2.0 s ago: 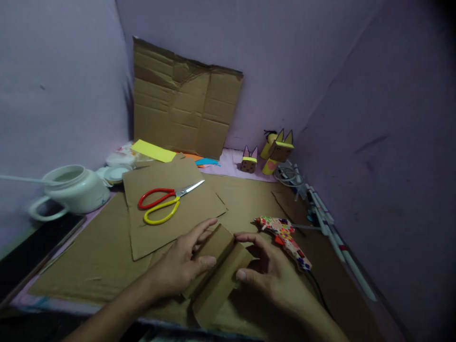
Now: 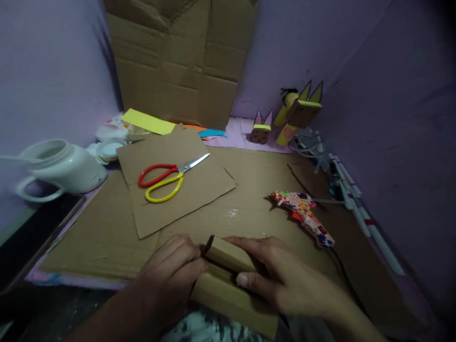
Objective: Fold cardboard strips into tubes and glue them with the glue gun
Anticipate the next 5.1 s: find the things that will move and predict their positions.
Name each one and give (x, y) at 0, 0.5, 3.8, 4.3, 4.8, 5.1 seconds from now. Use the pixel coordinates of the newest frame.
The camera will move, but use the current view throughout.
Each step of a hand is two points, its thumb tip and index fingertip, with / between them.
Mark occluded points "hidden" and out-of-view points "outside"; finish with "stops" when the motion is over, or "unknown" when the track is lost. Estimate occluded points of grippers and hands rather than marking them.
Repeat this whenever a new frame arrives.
folded cardboard double tube: (234, 285) (234, 282) (241, 271) (238, 272) (239, 272) (235, 276)
floral patterned glue gun: (299, 207) (299, 207) (299, 207) (299, 203) (318, 199) (287, 244)
left hand: (192, 268)/(206, 276) (195, 266)/(204, 276) (198, 264)/(212, 265) (196, 261)/(208, 266) stops
right hand: (238, 278)/(219, 246) (245, 273)/(226, 251) (325, 267)/(312, 254) (302, 210)/(307, 209) (304, 223)/(307, 214) (295, 270)/(281, 248)

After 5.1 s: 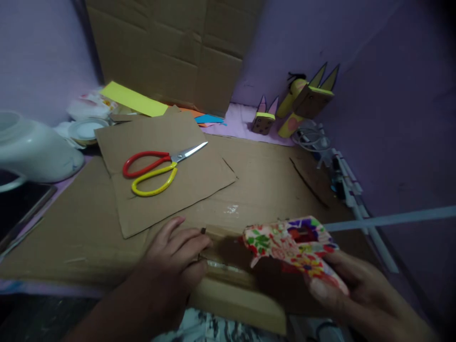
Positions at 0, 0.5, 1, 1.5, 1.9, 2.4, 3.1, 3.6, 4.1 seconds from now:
folded cardboard double tube: (235, 280) (231, 285) (231, 290) (229, 293) (229, 287) (233, 277) stops
floral patterned glue gun: (296, 247) (251, 255) (238, 258) (233, 263) (248, 267) (286, 277) (326, 293) (322, 292) (326, 290)
left hand: (196, 273)/(204, 272) (191, 279)/(206, 273) (191, 279)/(205, 276) (193, 271)/(201, 278) (189, 270)/(200, 279) (188, 264)/(196, 273) stops
right hand: (306, 279)/(285, 249) (261, 284)/(248, 249) (260, 287)/(234, 255) (259, 290)/(235, 292) (274, 294)/(252, 293) (302, 297)/(279, 293) (362, 325)/(321, 314) (362, 324)/(325, 315) (348, 312)/(325, 309)

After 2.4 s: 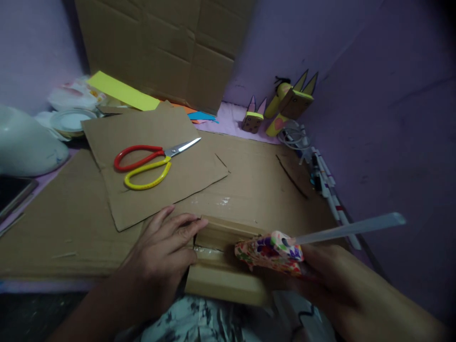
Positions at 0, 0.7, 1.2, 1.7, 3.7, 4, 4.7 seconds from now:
floral patterned glue gun: (273, 253) (305, 264) (302, 264) (305, 260) (287, 221) (271, 192) (268, 194)
right hand: (286, 268)/(267, 269) (332, 287)/(301, 283) (332, 286)/(304, 283) (322, 276)/(304, 278) (290, 245)/(280, 230) (268, 204)/(264, 204) (274, 277)/(265, 271)

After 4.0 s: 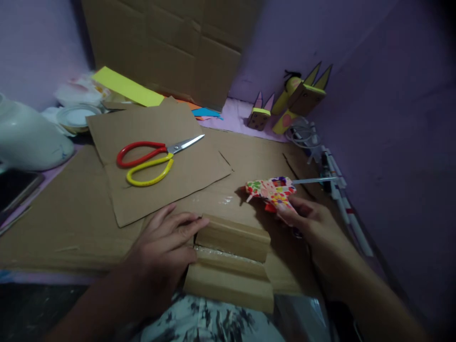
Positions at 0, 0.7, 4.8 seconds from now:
folded cardboard double tube: (229, 263) (231, 263) (237, 252)
left hand: (185, 252)/(192, 263) (184, 248)/(190, 251) (187, 270)/(198, 238)
right hand: (272, 204)/(268, 205) (276, 281)/(267, 274) (259, 309)/(269, 226)

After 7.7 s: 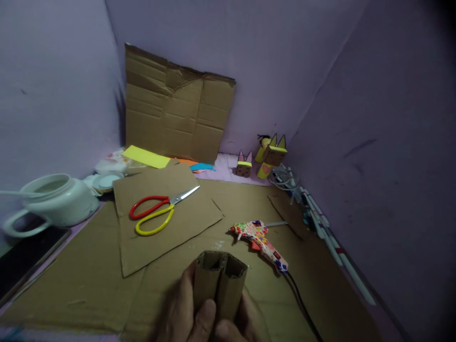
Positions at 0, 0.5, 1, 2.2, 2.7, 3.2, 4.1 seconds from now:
folded cardboard double tube: (219, 288) (220, 283) (210, 226) (200, 234) (215, 236) (216, 238) (219, 227)
floral patterned glue gun: (256, 237) (256, 237) (256, 237) (242, 187) stops
left hand: (201, 301)/(195, 262) (207, 262)/(216, 248) (205, 215)/(213, 207) (200, 220)/(199, 207) (210, 226)/(217, 223) (214, 232)/(214, 221) (215, 241)/(212, 217)
right hand: (229, 326)/(215, 272) (232, 289)/(216, 262) (218, 217)/(210, 214) (238, 206)/(238, 196) (224, 238)/(217, 226) (224, 243)/(221, 223) (226, 237)/(226, 220)

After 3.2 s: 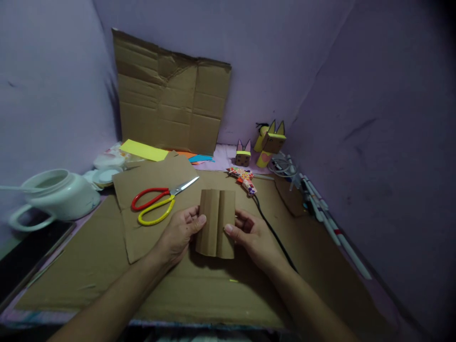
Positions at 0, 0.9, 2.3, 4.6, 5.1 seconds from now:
folded cardboard double tube: (217, 223) (220, 214) (231, 258) hidden hidden
left hand: (214, 218)/(214, 208) (216, 227)/(213, 205) (202, 251)/(213, 256) unknown
right hand: (224, 227)/(221, 210) (226, 222)/(226, 207) (266, 262)/(256, 259) unknown

